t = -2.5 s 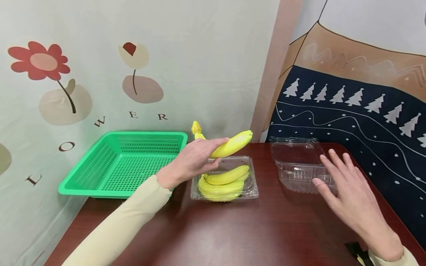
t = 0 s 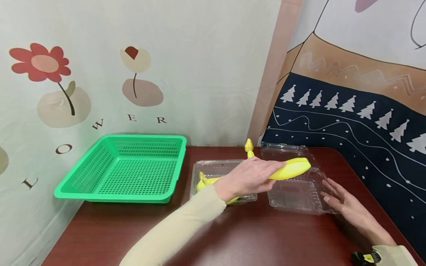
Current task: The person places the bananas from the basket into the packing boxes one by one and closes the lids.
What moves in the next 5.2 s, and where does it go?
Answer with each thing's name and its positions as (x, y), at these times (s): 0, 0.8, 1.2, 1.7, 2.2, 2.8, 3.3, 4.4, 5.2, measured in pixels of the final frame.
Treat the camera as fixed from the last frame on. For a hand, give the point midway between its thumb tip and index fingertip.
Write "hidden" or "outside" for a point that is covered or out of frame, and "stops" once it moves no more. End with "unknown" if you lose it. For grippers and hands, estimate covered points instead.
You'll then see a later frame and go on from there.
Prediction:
bunch of yellow bananas: (280, 171) (305, 192) (303, 194) (306, 199) (304, 201) (302, 202) stops
left hand: (274, 174) (302, 195) (301, 198) (305, 203) (307, 202) (303, 194) (285, 180) (264, 167) (263, 165)
right hand: (319, 187) (317, 187) (318, 187) (319, 189) (318, 187) (319, 186) (320, 176) (308, 166) (307, 165)

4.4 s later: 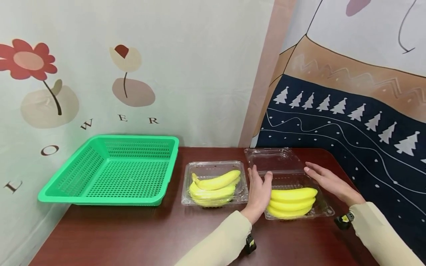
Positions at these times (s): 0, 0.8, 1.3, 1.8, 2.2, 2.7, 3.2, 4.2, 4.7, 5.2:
clear plastic clamshell box: (289, 186) (289, 185) (290, 183) (290, 182) (291, 181) (290, 181) (294, 185) (297, 193) stops
left hand: (257, 168) (256, 166) (257, 166) (254, 161) (255, 158) (254, 157) (254, 158) (264, 172) (269, 184) (271, 195)
right hand: (301, 167) (299, 166) (304, 162) (305, 161) (305, 161) (309, 159) (316, 158) (328, 174) unknown

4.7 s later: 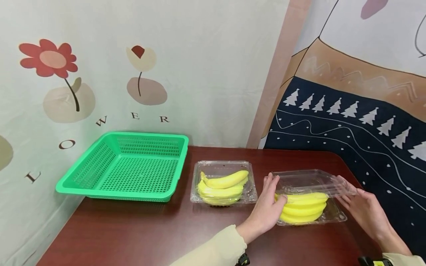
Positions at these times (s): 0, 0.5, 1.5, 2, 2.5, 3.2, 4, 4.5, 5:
left hand: (278, 185) (279, 196) (273, 205) (274, 205) (272, 201) (272, 201) (272, 199) (271, 197) unknown

